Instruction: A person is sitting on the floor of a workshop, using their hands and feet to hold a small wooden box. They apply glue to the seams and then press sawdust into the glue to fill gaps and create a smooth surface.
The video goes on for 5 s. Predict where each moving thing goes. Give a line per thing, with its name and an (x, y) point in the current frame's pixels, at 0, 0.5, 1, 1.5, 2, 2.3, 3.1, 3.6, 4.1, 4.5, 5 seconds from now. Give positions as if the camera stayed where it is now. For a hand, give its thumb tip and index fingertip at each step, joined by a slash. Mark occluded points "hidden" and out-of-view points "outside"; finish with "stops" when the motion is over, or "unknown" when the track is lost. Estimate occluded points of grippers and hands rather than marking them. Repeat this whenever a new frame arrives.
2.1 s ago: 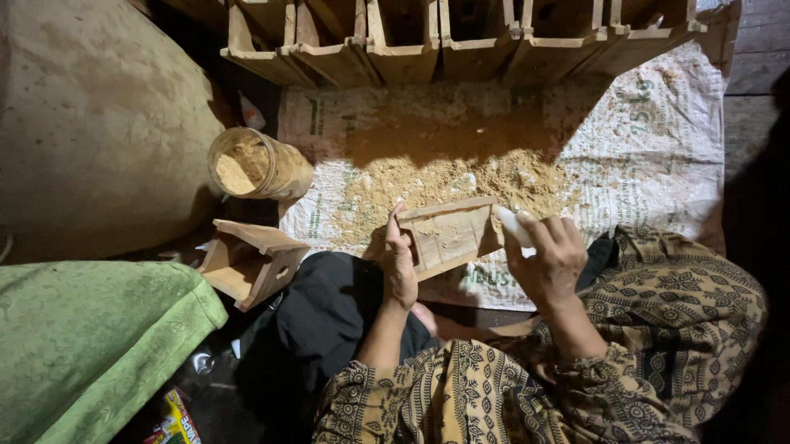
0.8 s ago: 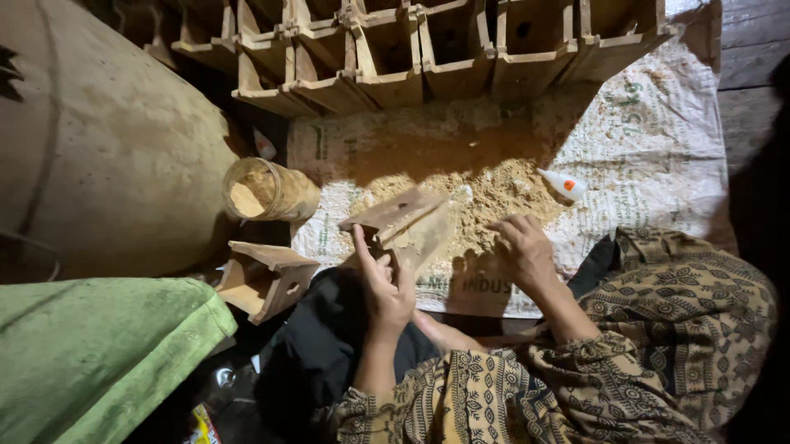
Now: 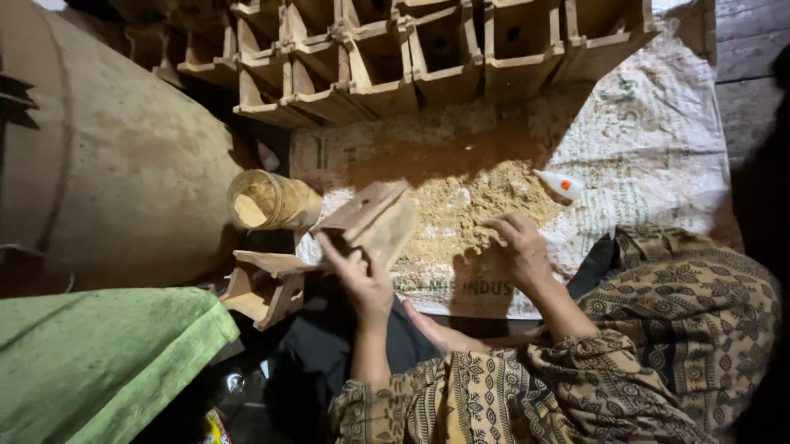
small wooden box: (370, 227) (420, 247) (436, 256) (457, 252) (401, 237) (376, 228) (405, 228) (408, 230) (414, 230) (413, 231) (421, 235)
left hand: (373, 253)/(314, 235) (388, 262)/(346, 239) (358, 259)/(365, 232) (375, 258)/(381, 256) (368, 245)/(372, 247) (346, 234)/(348, 227) (367, 230)/(378, 241) (371, 229)/(380, 243) (377, 232)/(387, 237) stops
right hand: (493, 240)/(485, 227) (467, 255)/(469, 249) (467, 252)/(475, 258) (503, 219)/(507, 240) (481, 205)/(483, 199) (503, 196)/(482, 171) (455, 229)/(454, 224) (444, 241)/(451, 221) (450, 237)/(456, 222) (446, 243)/(450, 228) (452, 249)/(464, 231)

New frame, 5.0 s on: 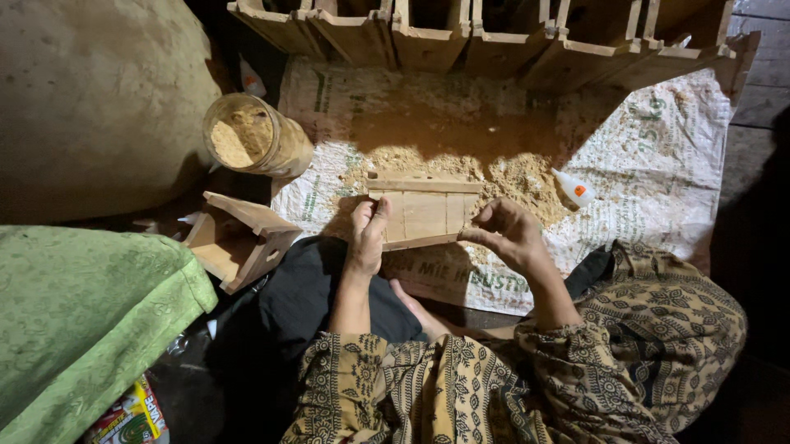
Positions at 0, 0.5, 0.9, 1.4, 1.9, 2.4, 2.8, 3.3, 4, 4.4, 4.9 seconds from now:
small wooden box: (423, 213) (424, 214) (422, 211) (425, 210) (416, 206) (417, 207) (423, 209) (428, 211) (426, 211) (419, 201) (402, 195)
left hand: (379, 200)/(385, 213) (380, 198)/(385, 212) (365, 200)/(383, 206) (364, 203)/(388, 199) (362, 190)/(384, 187) (366, 186)/(390, 182) (358, 198)/(374, 190) (364, 197)/(381, 190) (374, 195)/(385, 178) (374, 192)/(387, 177) (358, 192)/(363, 177)
right hand: (466, 238)/(480, 221) (463, 235)/(477, 222) (463, 241)/(479, 222) (465, 221)/(481, 208) (504, 216)/(503, 216) (445, 235)/(448, 234) (459, 232)/(483, 202) (462, 229)/(478, 201) (439, 227)/(474, 195) (503, 198)/(507, 192) (489, 221)/(487, 219)

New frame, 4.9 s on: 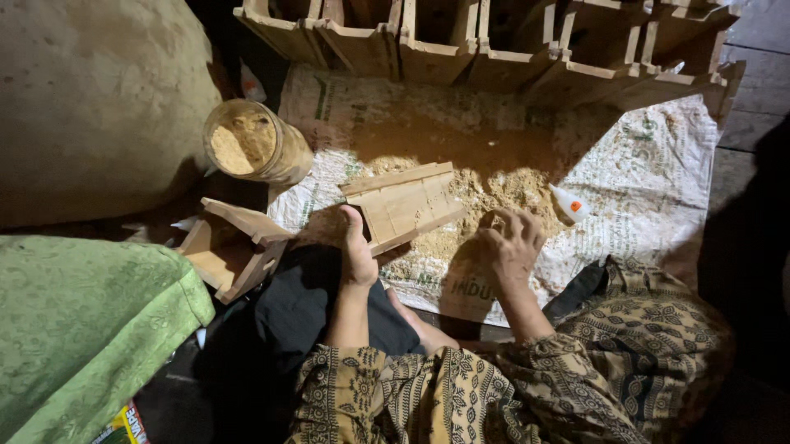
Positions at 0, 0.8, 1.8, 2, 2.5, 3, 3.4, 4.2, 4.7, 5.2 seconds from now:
small wooden box: (405, 206) (414, 207) (418, 208) (417, 208) (425, 207) (411, 194) (417, 195) (423, 201) (426, 204) (432, 204)
left hand: (361, 202)/(365, 186) (369, 205)/(385, 197) (374, 204)/(395, 215) (371, 205)/(389, 218) (383, 204)/(396, 192) (358, 200)/(356, 182) (368, 206)/(369, 192) (400, 202)/(422, 203) (392, 210)/(412, 190) (386, 208)/(398, 195)
right hand: (487, 233)/(485, 231) (424, 249)/(428, 232) (420, 259)/(425, 232) (409, 266)/(415, 242) (402, 276)/(399, 248) (499, 234)/(500, 227) (476, 228)/(482, 237) (406, 263)/(405, 245) (398, 278)/(394, 256) (402, 273)/(395, 255)

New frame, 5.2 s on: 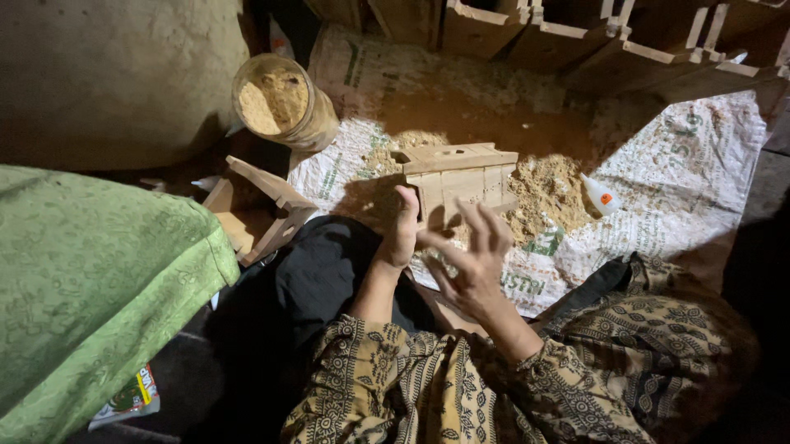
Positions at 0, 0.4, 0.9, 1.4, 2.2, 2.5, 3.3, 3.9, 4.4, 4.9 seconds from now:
left hand: (412, 184)/(423, 172) (405, 181)/(409, 159) (428, 182)/(430, 165) (408, 176)/(419, 165) (400, 177)/(417, 212) (397, 180)/(422, 182) (415, 182)/(422, 173) (413, 183)/(423, 164) (425, 185)/(444, 170) (408, 186)/(441, 200)
right hand: (423, 252)/(419, 232) (443, 244)/(450, 215) (433, 247)/(438, 220) (457, 242)/(463, 220) (474, 228)/(483, 209) (472, 230)/(485, 207) (453, 246)/(459, 213) (449, 250)/(455, 224) (421, 260)/(431, 239) (419, 270)/(415, 245)

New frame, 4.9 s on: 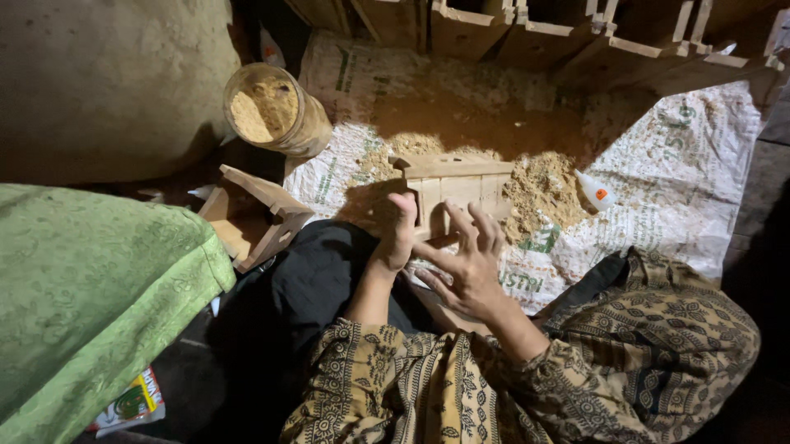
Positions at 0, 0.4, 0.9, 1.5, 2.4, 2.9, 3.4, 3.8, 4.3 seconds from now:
small wooden box: (454, 195) (455, 198) (449, 197) (444, 193) (449, 209) (456, 208) stops
left hand: (400, 187)/(435, 201) (397, 193)/(425, 203) (398, 191)/(403, 175) (400, 182)/(418, 168) (394, 188)/(410, 172) (408, 185)/(425, 168) (408, 187)/(414, 170) stops
right hand: (416, 270)/(410, 246) (424, 266)/(419, 244) (435, 258)/(434, 234) (519, 220)/(516, 217) (499, 235)/(504, 228) (493, 242)/(511, 221) (509, 232)/(514, 220) (501, 238)/(507, 217) (492, 240)/(509, 222)

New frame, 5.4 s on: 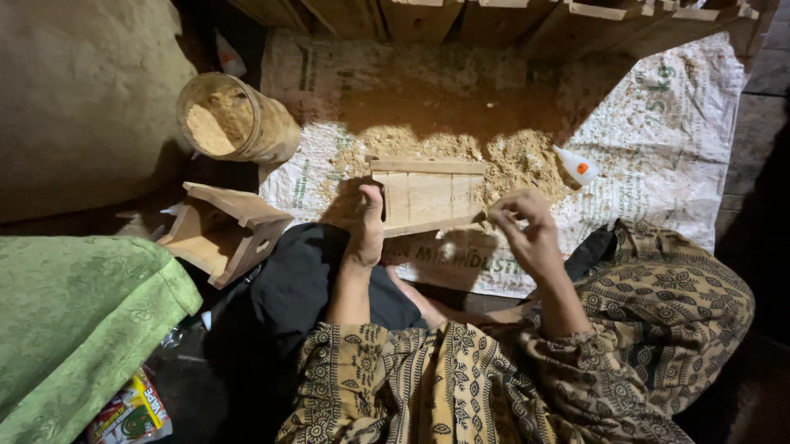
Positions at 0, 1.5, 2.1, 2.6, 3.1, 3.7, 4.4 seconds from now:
left hand: (372, 188)/(385, 169) (397, 189)/(402, 167) (373, 183)/(383, 169) (373, 177)/(386, 160) (366, 183)/(379, 167) (369, 180)/(385, 168) (363, 178)/(379, 167)
right hand: (486, 213)/(489, 214) (500, 196)/(499, 192) (475, 207)/(476, 215) (468, 217)/(462, 208) (468, 231)/(458, 223) (469, 228)/(494, 181) (472, 224)/(474, 207)

